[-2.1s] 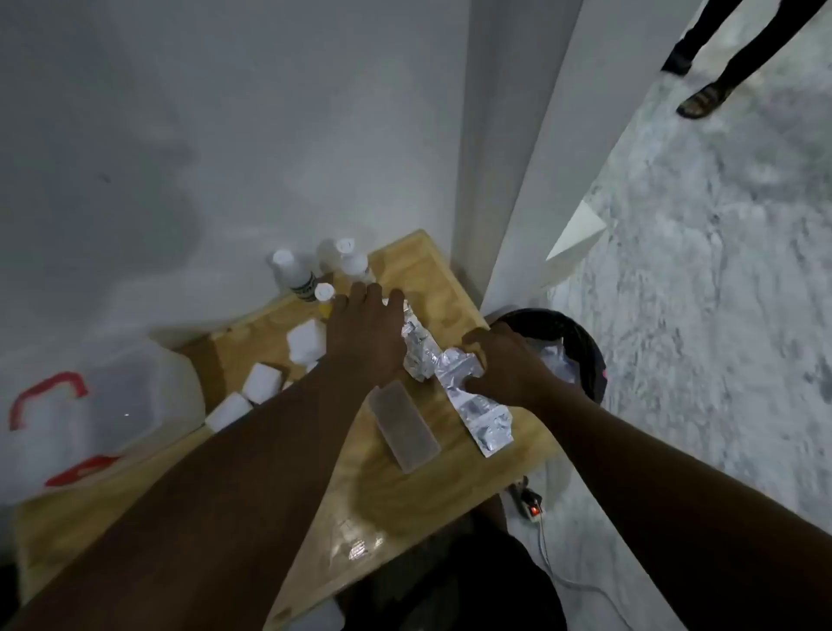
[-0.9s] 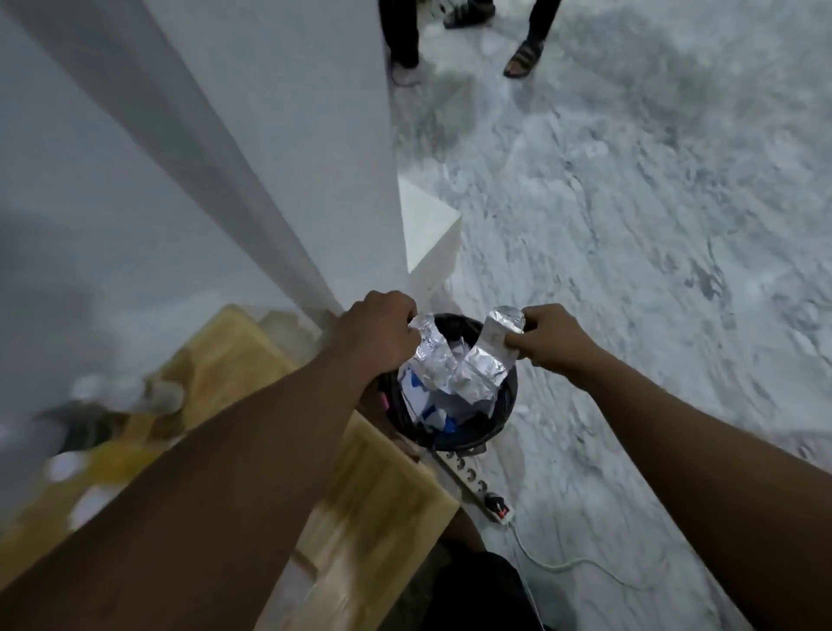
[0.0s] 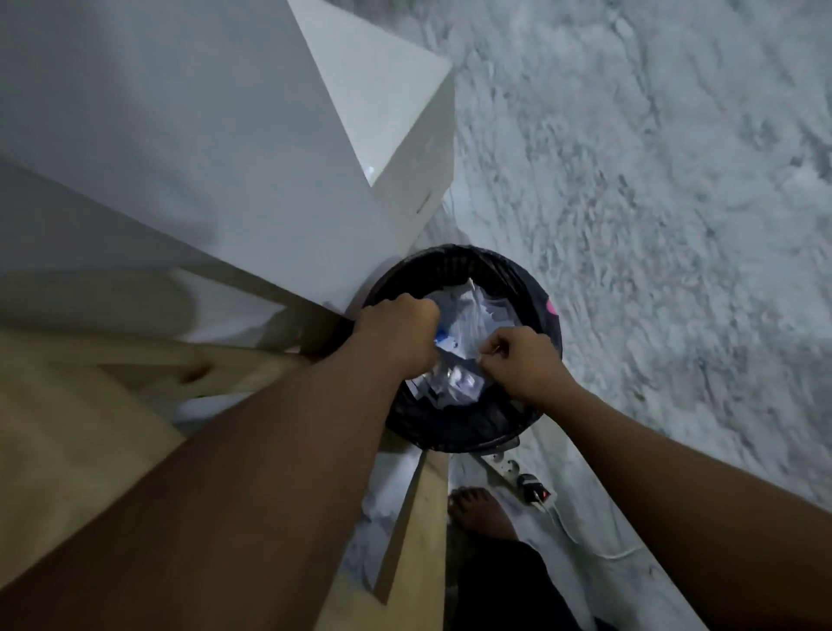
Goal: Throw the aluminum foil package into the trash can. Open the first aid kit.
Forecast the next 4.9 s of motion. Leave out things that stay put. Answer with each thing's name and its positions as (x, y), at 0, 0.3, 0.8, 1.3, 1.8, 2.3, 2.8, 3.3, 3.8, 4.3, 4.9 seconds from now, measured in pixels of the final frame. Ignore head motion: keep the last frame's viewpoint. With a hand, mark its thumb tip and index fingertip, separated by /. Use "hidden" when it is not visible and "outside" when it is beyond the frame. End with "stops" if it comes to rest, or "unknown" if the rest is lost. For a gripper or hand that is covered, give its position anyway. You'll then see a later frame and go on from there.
left hand: (424, 345)/(426, 333) (357, 284)/(340, 264) unknown
right hand: (484, 359)/(487, 363) (447, 279)/(444, 279) unknown

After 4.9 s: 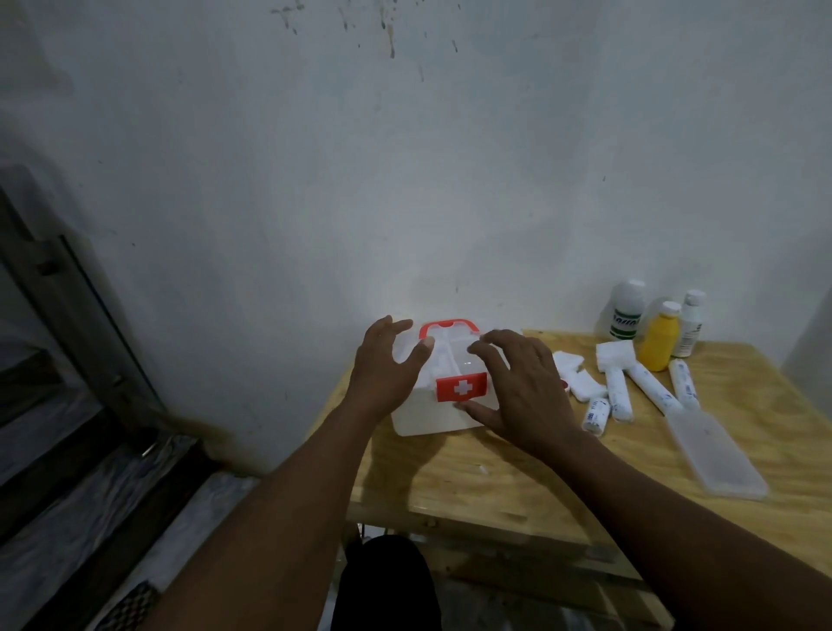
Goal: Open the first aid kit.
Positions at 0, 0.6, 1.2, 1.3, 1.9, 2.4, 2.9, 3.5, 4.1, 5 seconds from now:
white first aid kit with red latch: (445, 381) (451, 365) (451, 371) (451, 371) (454, 376) (455, 376) (449, 371) (447, 390) stops
left hand: (431, 337)/(409, 317) (434, 331)/(399, 316) (444, 367)/(396, 319) (439, 362)/(393, 317) (412, 307)/(395, 306) (353, 274)/(392, 306) (357, 257)/(387, 288) (383, 303)/(392, 316) (380, 326)/(383, 347) (368, 369)/(380, 369)
right hand: (456, 401)/(475, 350) (475, 346)/(469, 373) (534, 318)/(526, 342) (532, 315)/(526, 333) (527, 294)/(516, 301) (537, 254)/(506, 292) (523, 235)/(492, 285) (510, 290)/(499, 301) (504, 319)/(511, 334) (531, 358)/(519, 336)

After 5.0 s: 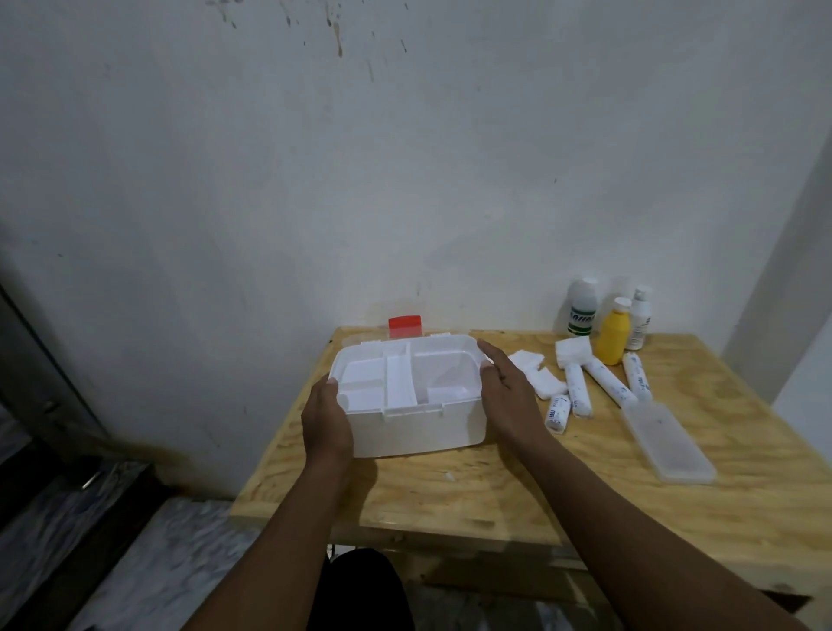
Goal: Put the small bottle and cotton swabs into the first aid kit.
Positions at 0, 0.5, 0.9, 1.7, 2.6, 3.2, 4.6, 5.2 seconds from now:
small red and white tape roll: (508, 397) (508, 397) (508, 397) hidden hidden (519, 402) (516, 400) (503, 352)
small red and white tape roll: (520, 387) (520, 387) (520, 387) (531, 391) (545, 381) (550, 376) (554, 386) (528, 415)
left hand: (327, 380)/(340, 379) (331, 376)/(342, 378) (341, 329)/(331, 318) (513, 395)/(507, 384) (518, 397)/(512, 382) (518, 393)/(510, 378) (522, 390)/(510, 373) (509, 345)/(492, 347)
right hand: (492, 360)/(480, 338) (492, 361)/(484, 338) (549, 345)/(535, 338) (529, 387)/(526, 383) (538, 384)/(542, 382) (539, 385)/(543, 374) (550, 383)/(548, 375) (531, 396)/(528, 401)

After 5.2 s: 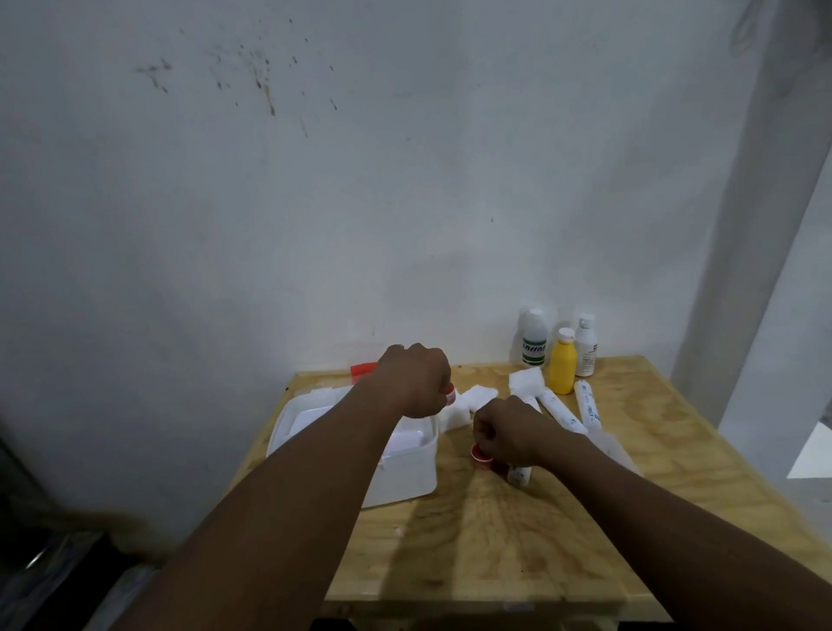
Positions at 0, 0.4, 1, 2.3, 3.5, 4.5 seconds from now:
small red and white tape roll: (450, 394) (454, 393) (326, 389) (340, 424) (346, 423) (345, 413)
small red and white tape roll: (481, 457) (481, 455) (347, 384) (346, 402) stops
left hand: (455, 388)/(440, 389) (459, 390)/(442, 392) (344, 393)/(330, 393) (346, 417)/(346, 410) (345, 418)/(347, 413) (354, 415)/(349, 404)
right hand: (482, 437)/(480, 442) (479, 457)/(484, 456) (349, 386)/(354, 380) (385, 386)/(377, 384) (397, 395)/(390, 392) (415, 394)/(409, 389)

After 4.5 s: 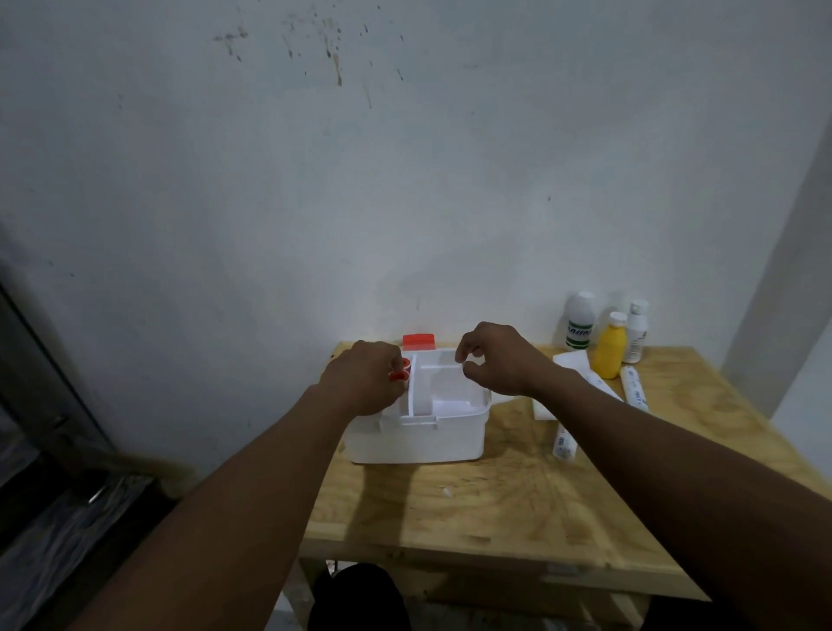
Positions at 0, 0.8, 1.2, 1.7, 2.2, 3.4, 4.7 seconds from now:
short white bandage roll: (564, 442) (457, 417) (407, 405) (400, 402) stops
white gauze pad: hidden (503, 384) (503, 384) (503, 384) (503, 384) (501, 319) (374, 365)
white gauze pad: (571, 362) (571, 362) (571, 362) (571, 362) hidden (537, 288) (362, 398)
left hand: (405, 381)/(399, 370) (341, 382)/(342, 357) (349, 385)/(350, 358) (345, 380)/(344, 357) (444, 331)/(447, 322) (493, 316)/(493, 307) (359, 367)/(365, 356)
right hand: (465, 365)/(458, 360) (476, 344)/(484, 337) (392, 385)/(405, 375) (401, 388)/(398, 382) (549, 336)/(546, 337) (535, 292)/(547, 282) (379, 390)/(371, 384)

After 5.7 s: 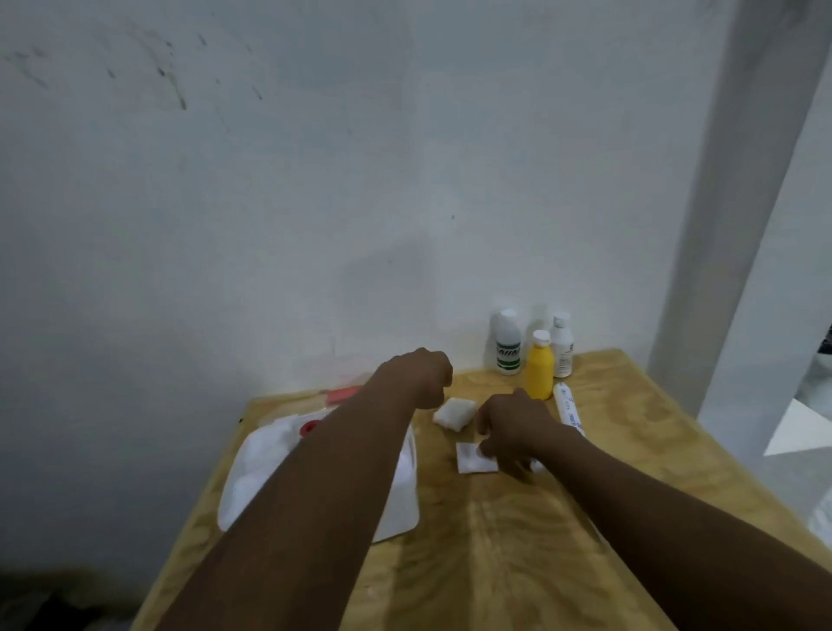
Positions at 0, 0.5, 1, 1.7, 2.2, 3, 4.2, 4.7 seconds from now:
white first aid kit with red latch: (318, 479) (318, 479) (318, 479) (318, 479) (318, 479) (318, 479) (344, 479) (345, 478)
white gauze pad: (455, 414) (454, 404) (260, 386) (256, 442) (270, 438) (273, 439) (290, 435) (290, 435)
white gauze pad: (476, 457) (472, 441) (293, 424) (237, 501) (248, 500) (256, 494) (290, 475) (290, 475)
flat translucent plastic case: (599, 506) (599, 506) (599, 506) (599, 506) (599, 506) (599, 506) (605, 514) (374, 389)
left hand: (438, 396)/(447, 381) (451, 400)/(454, 390) (252, 388)/(244, 376) (257, 451)/(255, 433) (263, 443)/(267, 443) (266, 446)/(270, 444) (280, 442)/(283, 431) (279, 442)/(281, 428)
right hand: (478, 445)/(482, 427) (474, 427)/(472, 419) (312, 415)/(315, 407) (248, 491)/(237, 491) (257, 494)/(247, 496) (262, 497)/(255, 495) (576, 495)/(605, 447) (364, 387)/(396, 335)

